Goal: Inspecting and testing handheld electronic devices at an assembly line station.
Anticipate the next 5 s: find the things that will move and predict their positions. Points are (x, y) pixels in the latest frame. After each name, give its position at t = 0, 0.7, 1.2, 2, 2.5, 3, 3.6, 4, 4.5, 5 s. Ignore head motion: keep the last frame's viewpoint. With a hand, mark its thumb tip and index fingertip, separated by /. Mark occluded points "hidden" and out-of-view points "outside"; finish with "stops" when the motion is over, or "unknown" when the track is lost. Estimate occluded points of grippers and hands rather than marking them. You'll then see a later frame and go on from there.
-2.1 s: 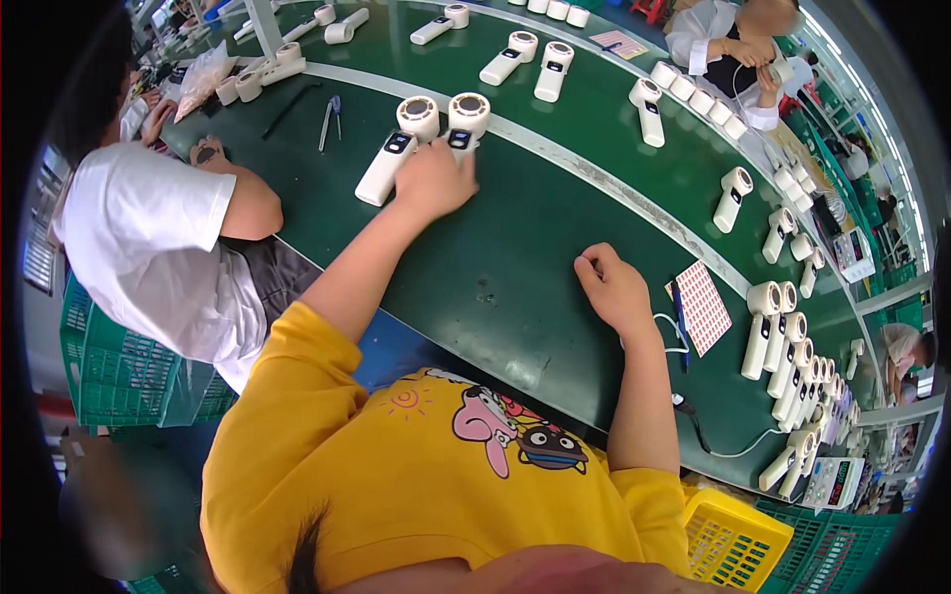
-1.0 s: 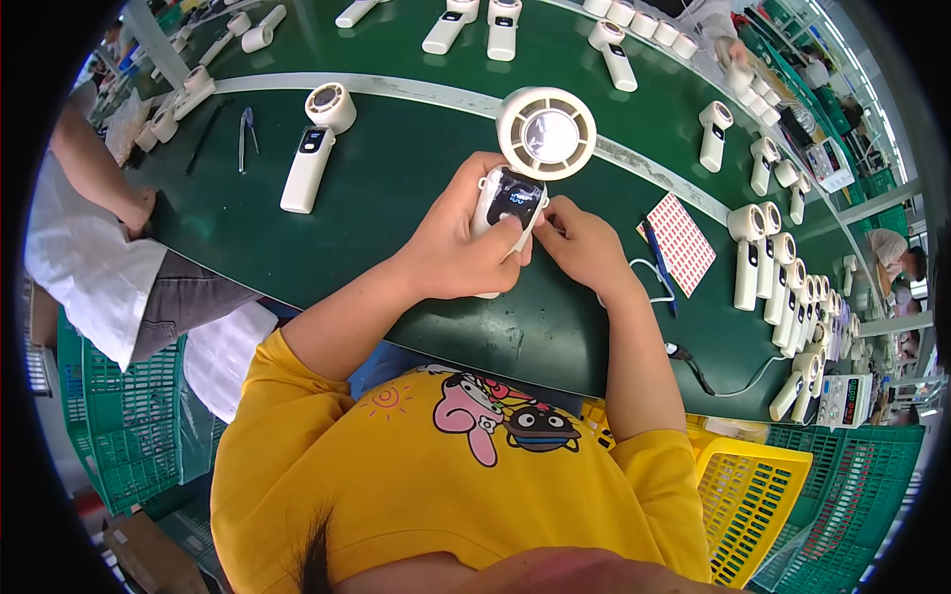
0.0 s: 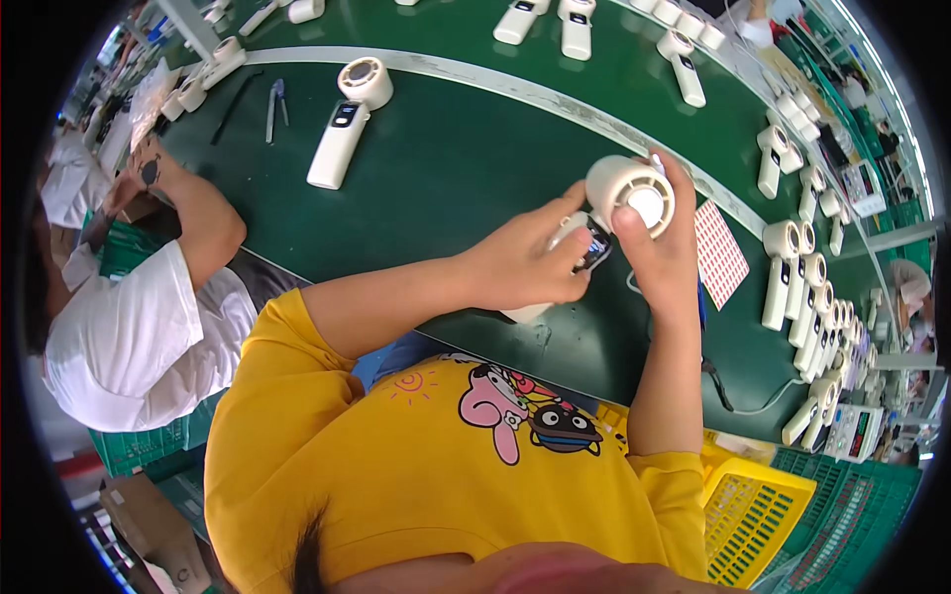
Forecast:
white handheld fan: (591, 238) (603, 243) (604, 249) (606, 255) (604, 256) (515, 186) (503, 182) stops
white handheld fan: (345, 120) (345, 120) (345, 120) (345, 120) (345, 120) (345, 120) (412, 131) (634, 227) (622, 243) (593, 289)
white charging cable: (632, 282) (632, 282) (645, 284) (677, 305) (683, 304) (632, 298) (630, 292) (656, 291) (650, 300) (664, 317)
left hand: (573, 268)/(591, 192) (571, 275)/(602, 200) (568, 279)/(592, 206) (575, 272)/(605, 229) (568, 272)/(599, 226) (515, 189)/(495, 166) (407, 147)/(407, 148) (602, 265)/(592, 228) (581, 282)/(577, 229) (566, 289)/(602, 280)
right hand: (615, 209)/(652, 157) (700, 185)/(668, 175) (685, 196)/(667, 162) (613, 206)/(598, 195) (612, 208)/(615, 185) (626, 188)/(627, 211) (620, 189)/(613, 213) (727, 182)/(692, 170) (703, 191)/(665, 176) (659, 227)/(655, 180)

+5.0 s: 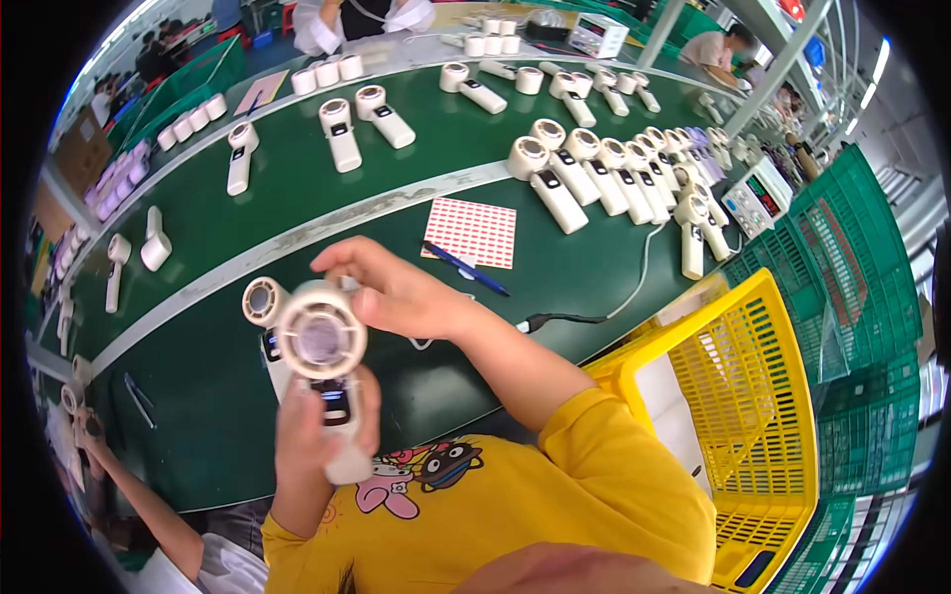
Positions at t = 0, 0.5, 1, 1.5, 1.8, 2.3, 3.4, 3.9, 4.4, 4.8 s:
white handheld fan: (331, 383) (197, 565) (267, 342) (315, 330) (313, 326) (326, 326) (335, 267) (431, 93) stops
white charging cable: (421, 343) (421, 348) (421, 336) (434, 346) (448, 362) (445, 359) (484, 287) (479, 297) (453, 307) (442, 332)
left hand: (322, 395)/(354, 362) (128, 541)/(95, 429) (255, 348)/(270, 293) (323, 346)/(322, 300) (330, 345)/(302, 294) (350, 369)/(314, 290) (326, 258)/(342, 238) (370, 160)/(371, 164) (393, 258)/(392, 265) (363, 295)/(364, 298)
right hand: (346, 298)/(329, 264) (338, 284)/(338, 306) (345, 283)/(348, 296) (353, 329)/(368, 339) (351, 334)/(366, 340) (364, 337)/(365, 344) (378, 360)/(381, 348) (378, 349)/(384, 337) (414, 149)/(411, 162) (572, 98)/(585, 98)

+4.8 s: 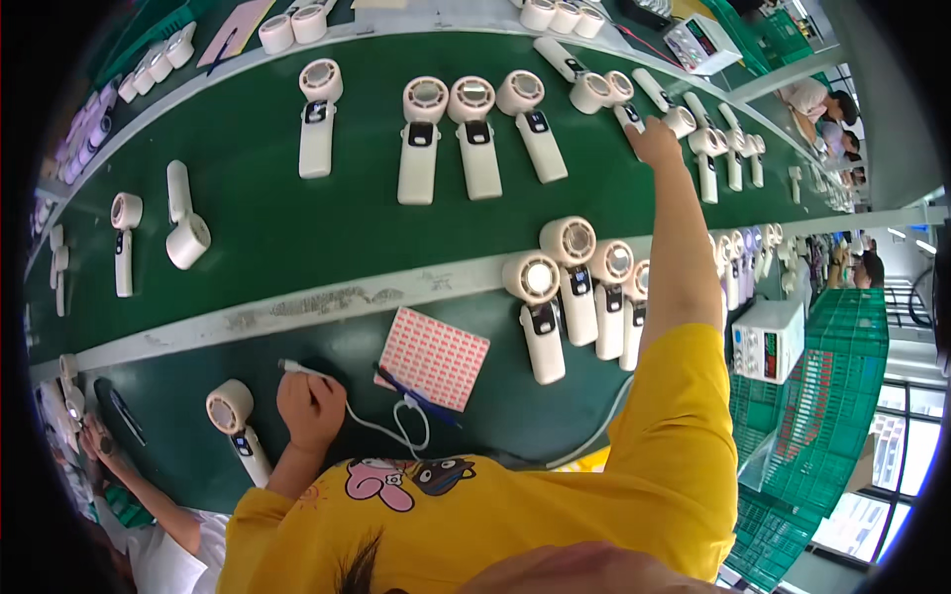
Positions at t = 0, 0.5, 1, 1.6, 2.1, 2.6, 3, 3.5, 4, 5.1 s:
white handheld fan: (627, 111) (619, 117) (369, 276) (250, 347) (228, 449) (237, 491) (244, 492) (246, 486) stops
white handheld fan: (532, 123) (532, 123) (532, 123) (560, 168) (311, 336) (298, 411) (303, 433) (299, 443) (295, 455) (289, 466)
white charging cable: (394, 423) (388, 478) stops
left hand: (320, 379)/(322, 391) (362, 384)/(353, 403) (412, 296)/(397, 263) (288, 382)/(269, 303) (263, 462)/(231, 403) (268, 492)/(230, 440) (273, 490)/(236, 447) stops
right hand: (631, 129)/(647, 131) (616, 130)/(637, 136) (508, 285)/(471, 227) (462, 221)/(496, 170) (304, 387)/(301, 361) (297, 448)/(286, 420) (306, 461)/(285, 435) (305, 464)/(285, 442) stops

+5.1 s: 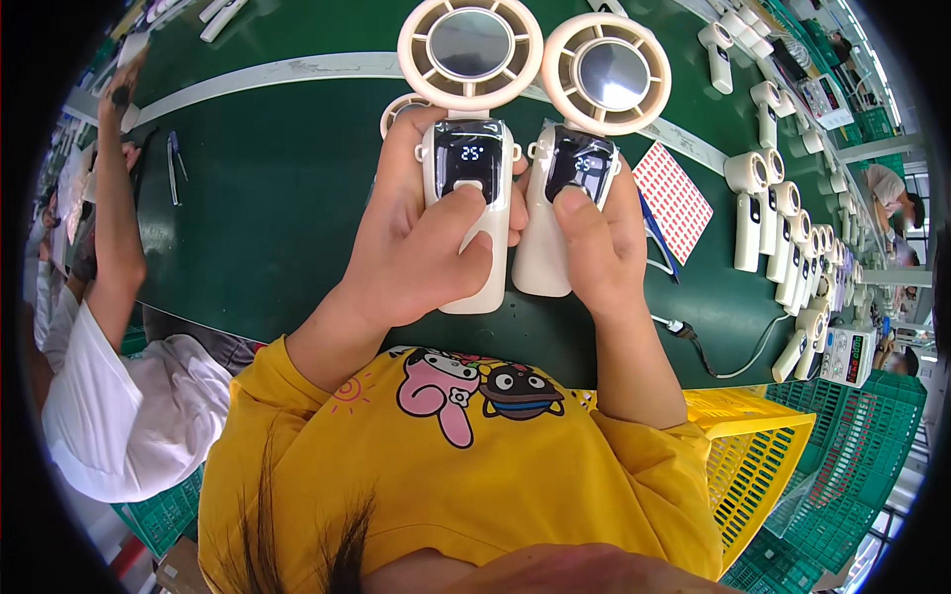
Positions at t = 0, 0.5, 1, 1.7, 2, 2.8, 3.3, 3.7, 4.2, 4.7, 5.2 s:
white handheld fan: (398, 122) (398, 122) (398, 122) (398, 122) (398, 122) (430, 188) (531, 267) (373, 290) hidden (506, 197) (507, 213)
white handheld fan: (470, 156) (470, 154) (469, 153) (432, 143) (277, 145) (301, 157) stops
white handheld fan: (580, 160) (581, 159) (579, 157) (554, 142) (509, 151) (522, 173) stops
white charging cable: (660, 269) (660, 269) (660, 269) (660, 269) (660, 269) (601, 269) (587, 336) (619, 322) (586, 300) (600, 313) (613, 325)
left hand: (476, 223)/(471, 111) (458, 235)/(479, 105) (457, 229)/(478, 100) (448, 176)/(433, 100) (297, 121)/(292, 127) (447, 241)/(415, 202) (498, 306)/(490, 238) (267, 307)/(345, 200) unknown
right hand: (561, 197)/(554, 151) (559, 199)/(552, 150) (556, 199)/(550, 152) (548, 163)/(537, 147) (544, 156)/(548, 174) (628, 139)/(598, 146) (613, 165)/(549, 145) (581, 184)/(545, 149) (537, 174)/(506, 183) (545, 199)/(538, 224) (548, 250)/(565, 272)

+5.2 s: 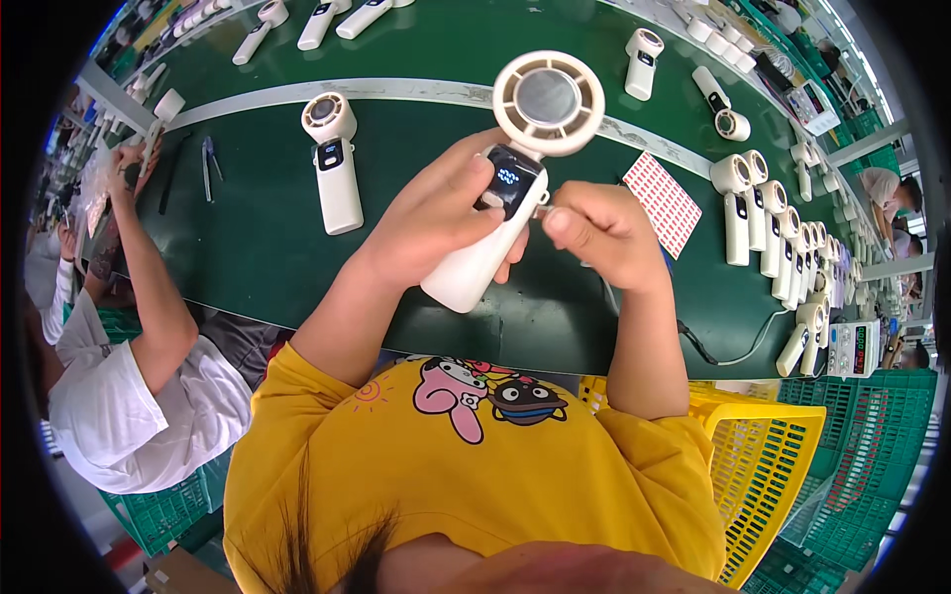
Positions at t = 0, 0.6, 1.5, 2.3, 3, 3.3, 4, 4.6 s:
white handheld fan: (510, 178) (517, 172) (523, 179) (189, 425) (510, 207) (431, 230) (626, 169) (730, 96)
white charging cable: (609, 297) (611, 302) (613, 300) (650, 250) (651, 261) (655, 264) (652, 258) (611, 292)
left hand: (500, 219)/(527, 148) (512, 195)/(517, 132) (510, 223)/(521, 125) (99, 301)/(98, 195) (497, 261)/(496, 143) (398, 243)/(383, 152) (596, 150)/(610, 152) (650, 91)/(646, 90)
right hand: (546, 225)/(563, 248) (541, 213)/(560, 238) (552, 214)/(545, 212) (549, 152)/(552, 153) (548, 159)/(551, 159) (555, 159)/(559, 158) (528, 230)/(529, 234) (537, 268)/(531, 273)

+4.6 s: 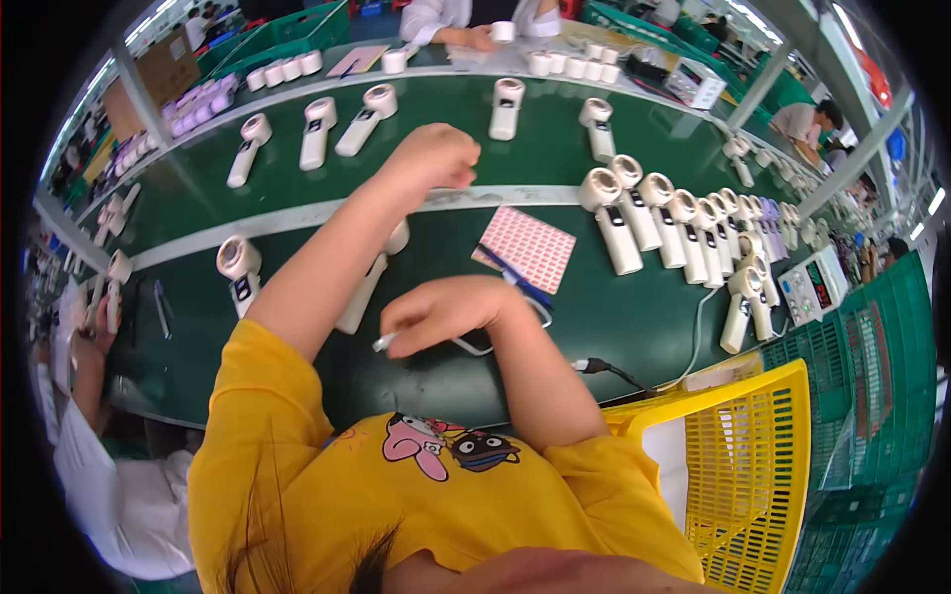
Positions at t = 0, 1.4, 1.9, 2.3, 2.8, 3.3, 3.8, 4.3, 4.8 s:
white handheld fan: (369, 279) (227, 277) (92, 385) (113, 410) (90, 400) (248, 308) (707, 497) (889, 358) hidden
white charging cable: (478, 349) (442, 336) (453, 333) (463, 332) (465, 333) (465, 305) (433, 340) (448, 301) (467, 331)
left hand: (469, 151)/(472, 151) (213, 314)/(231, 263) (122, 467)/(103, 346) (106, 422)/(98, 332) (77, 397)/(87, 360) (235, 332)/(285, 280) (434, 341)/(439, 318) (377, 301)/(374, 285) (352, 308)/(365, 286)
right hand: (399, 347)/(401, 352) (395, 236)/(382, 229) (379, 250)/(371, 266) (378, 240)/(376, 262) (368, 256)/(372, 277) (348, 295)/(335, 257) (832, 573)/(871, 493) unknown

